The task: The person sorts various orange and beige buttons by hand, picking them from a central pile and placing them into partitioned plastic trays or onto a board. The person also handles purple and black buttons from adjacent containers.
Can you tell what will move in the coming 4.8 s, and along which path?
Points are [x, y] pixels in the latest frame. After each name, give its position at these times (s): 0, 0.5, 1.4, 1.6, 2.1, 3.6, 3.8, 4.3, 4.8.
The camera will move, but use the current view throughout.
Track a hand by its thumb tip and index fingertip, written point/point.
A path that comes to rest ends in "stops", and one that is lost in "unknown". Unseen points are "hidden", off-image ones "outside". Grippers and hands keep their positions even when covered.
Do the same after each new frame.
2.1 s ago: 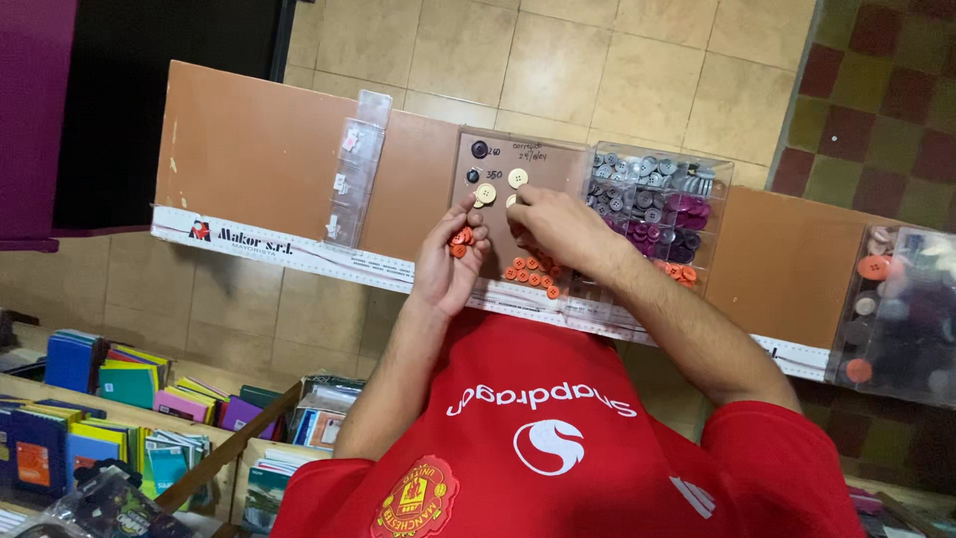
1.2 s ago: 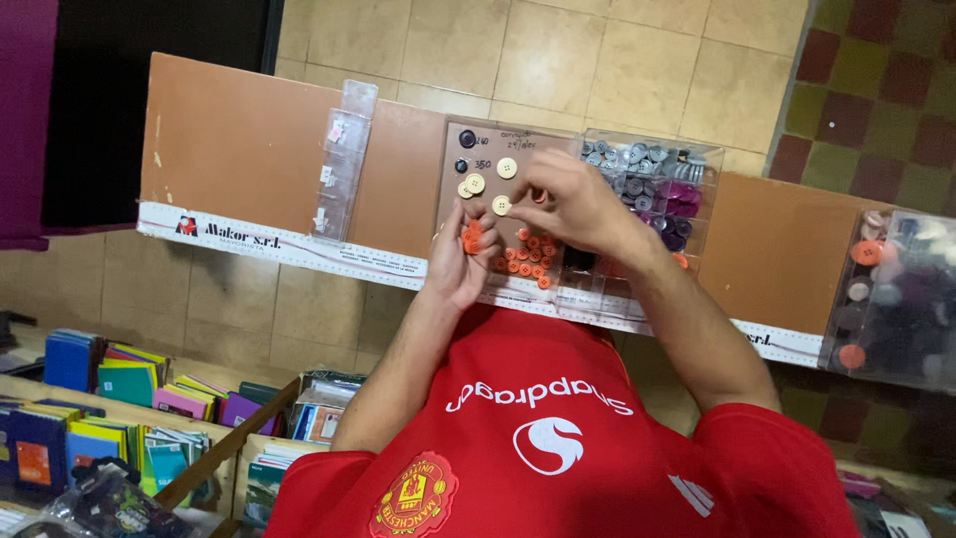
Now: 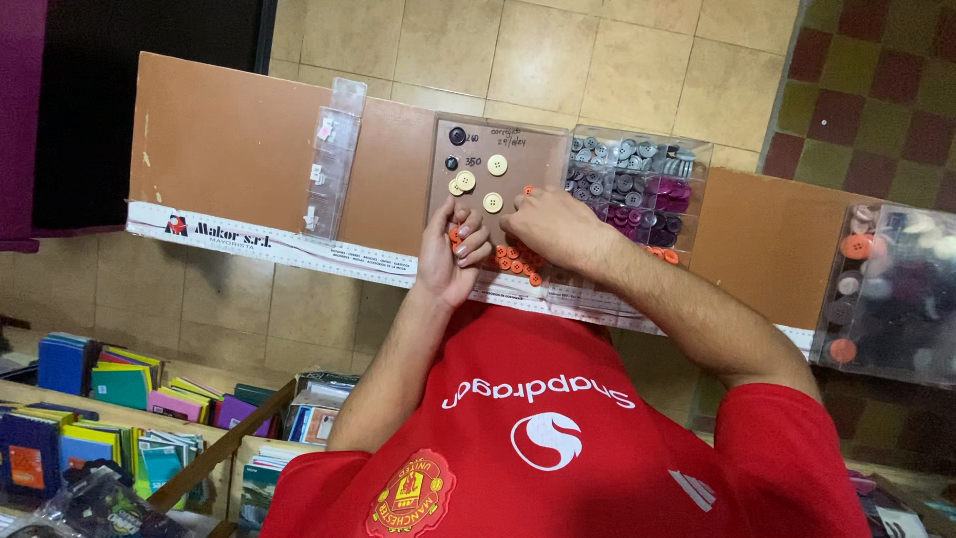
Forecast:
handful of orange buttons: [454, 235] [459, 238] [482, 241] [485, 244] [451, 230] [449, 234] [448, 232] [452, 228] [455, 231]
left hand: [452, 196]/[459, 215] [451, 198]/[463, 211] [474, 199]/[500, 199] [479, 194]/[508, 192] [450, 193]/[453, 216] [431, 199]/[459, 191] [429, 196]/[456, 190] [434, 192]/[461, 189] [442, 191]/[470, 191]
right hand: [518, 222]/[522, 232] [538, 246]/[517, 250] [486, 237]/[483, 233] [487, 237]/[481, 230] [515, 237]/[516, 223] [510, 262]/[500, 249] [513, 269]/[498, 250] [503, 276]/[498, 264] [499, 255]/[504, 248]

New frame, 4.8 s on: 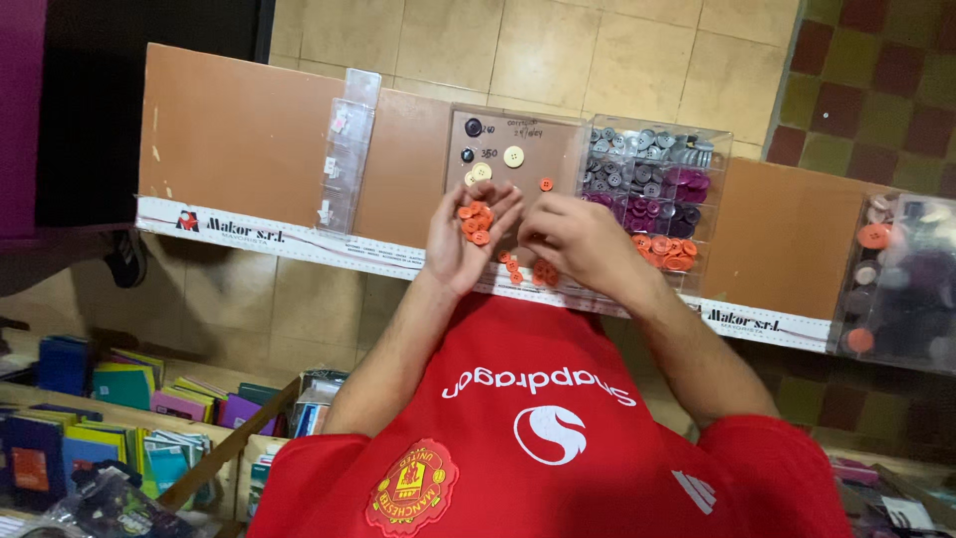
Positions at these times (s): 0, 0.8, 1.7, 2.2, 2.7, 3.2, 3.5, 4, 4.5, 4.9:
handful of orange buttons: [475, 223] [463, 228] [453, 234] [453, 229] [474, 203] [489, 219] [495, 239] [472, 216] [474, 210] [480, 206]
left hand: [462, 183]/[490, 182] [467, 189]/[471, 209] [449, 194]/[458, 207] [447, 190]/[457, 202] [467, 166]/[487, 171] [484, 176]/[512, 177] [490, 184]/[515, 185] [460, 186]/[484, 157] [463, 181]/[487, 156] [472, 177]/[497, 155]
right hand: [522, 246]/[528, 239] [514, 277]/[513, 260] [509, 279]/[508, 267] [505, 291]/[505, 285] [511, 270]/[511, 263] [504, 222]/[496, 208] [503, 222]/[483, 214] [538, 256]/[530, 248] [526, 286]/[529, 278] [527, 274]/[527, 274]

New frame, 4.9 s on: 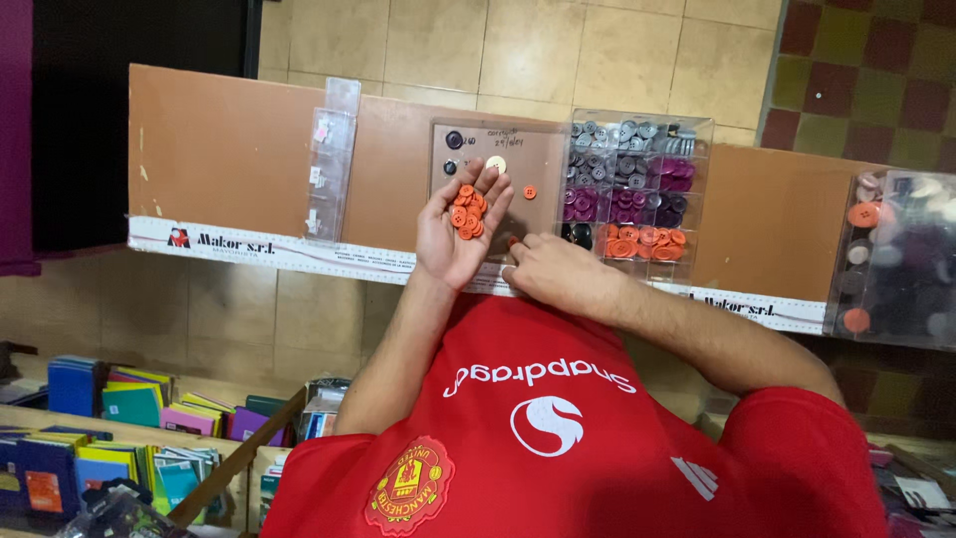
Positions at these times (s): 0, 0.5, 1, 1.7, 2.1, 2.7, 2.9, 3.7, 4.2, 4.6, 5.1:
handful of orange buttons: [468, 212] [472, 211] [466, 220] [491, 234] [499, 238] [476, 231] [471, 231] [469, 236] [465, 232] [472, 235] [481, 231]
left hand: [458, 184]/[481, 161] [464, 182]/[487, 162] [454, 190]/[477, 171] [482, 204]/[511, 188] [494, 196]/[509, 204] [466, 199]/[492, 184] [460, 201]/[484, 179] [468, 202]/[477, 206] [457, 200]/[478, 185] [460, 203]/[486, 197] [470, 200]/[492, 197]
right hand: [520, 276]/[520, 276] [520, 273]/[520, 276] [524, 274]/[523, 279] [500, 245]/[500, 241] [502, 234]/[507, 212] [527, 197]/[533, 183] [525, 176]/[532, 169] [516, 253]/[515, 236] [503, 250]/[510, 238] [528, 253]/[533, 238] [523, 275]/[526, 271]

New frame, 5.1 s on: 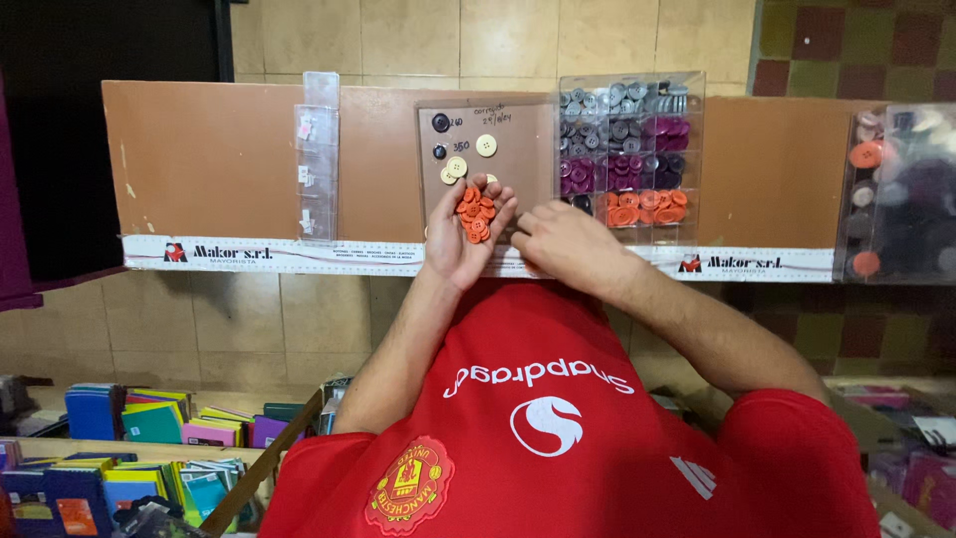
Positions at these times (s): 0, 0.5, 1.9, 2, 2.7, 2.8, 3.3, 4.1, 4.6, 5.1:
handful of orange buttons: [476, 212] [472, 197] [487, 195] [486, 197] [464, 201] [464, 198] [472, 195] stops
left hand: [462, 182]/[484, 176] [459, 162]/[480, 158] [480, 163]/[503, 153] [481, 166]/[503, 157] [463, 168]/[475, 169] [465, 167]/[477, 168] [474, 166]/[496, 160] [470, 167]/[486, 158] stops
right hand: [524, 252]/[526, 247] [516, 241]/[518, 243] [494, 209]/[493, 207] [495, 209]/[496, 203] [532, 272]/[528, 268] [525, 270]/[524, 262] [526, 269]/[530, 265] [516, 255]/[518, 260] [521, 254]/[517, 256] [530, 265]/[530, 264]

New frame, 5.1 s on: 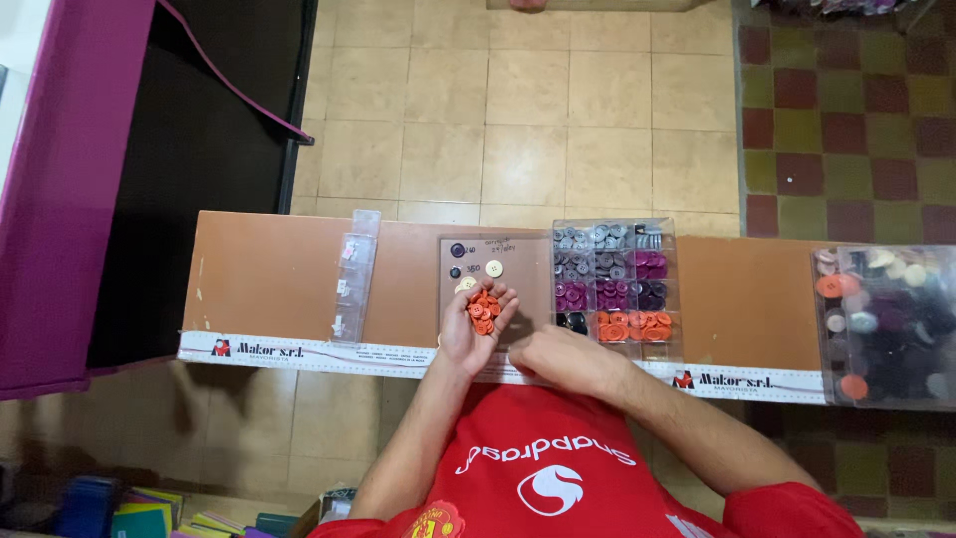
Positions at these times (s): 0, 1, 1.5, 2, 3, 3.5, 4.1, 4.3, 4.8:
handful of orange buttons: [482, 311] [518, 306] [531, 336] [535, 334] [540, 317] [529, 314] [557, 311] [557, 309] [540, 301]
small orange button: hidden [647, 351] [588, 353] [592, 358] hidden hidden hidden hidden hidden
left hand: [479, 288]/[492, 281] [520, 279]/[537, 290] [519, 307]/[539, 304] [520, 306]/[538, 301] [532, 286]/[561, 275] [529, 284]/[557, 275] [553, 281]/[581, 275] [552, 278]/[580, 272] [534, 273]/[558, 265]
right hand: [530, 375]/[530, 373] [647, 350]/[658, 358] [588, 354]/[594, 356] [599, 363]/[599, 361] [551, 331]/[556, 310] [533, 316]/[533, 303] [571, 310]/[574, 300] [590, 310]/[586, 305] [590, 332]/[587, 327]

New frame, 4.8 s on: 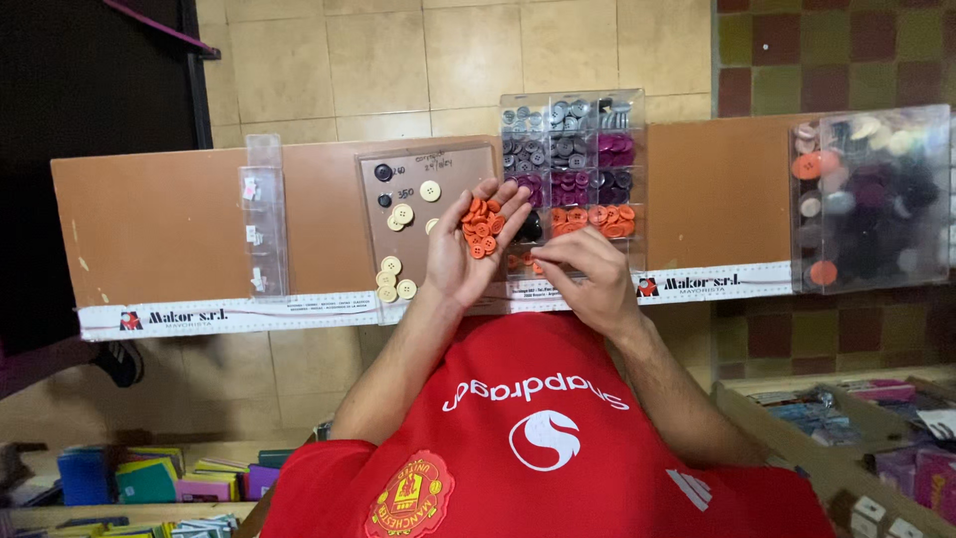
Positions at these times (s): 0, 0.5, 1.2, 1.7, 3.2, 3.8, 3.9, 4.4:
handful of orange buttons: [481, 227] [493, 229] [484, 221] [498, 226] [488, 209] [495, 216] [497, 216] [485, 221]
left hand: [470, 193]/[498, 181] [478, 194]/[515, 168] [474, 186]/[505, 172] [489, 196]/[521, 171] [478, 178]/[509, 152] [485, 186]/[519, 158] [487, 187]/[521, 159] [472, 194]/[507, 167]
right hand: [537, 258]/[533, 253] [518, 240]/[520, 218] [541, 264]/[545, 259] [513, 258]/[523, 237] [527, 266]/[530, 257] [493, 247]/[496, 227] [492, 247]/[499, 235] [541, 262]/[541, 257]

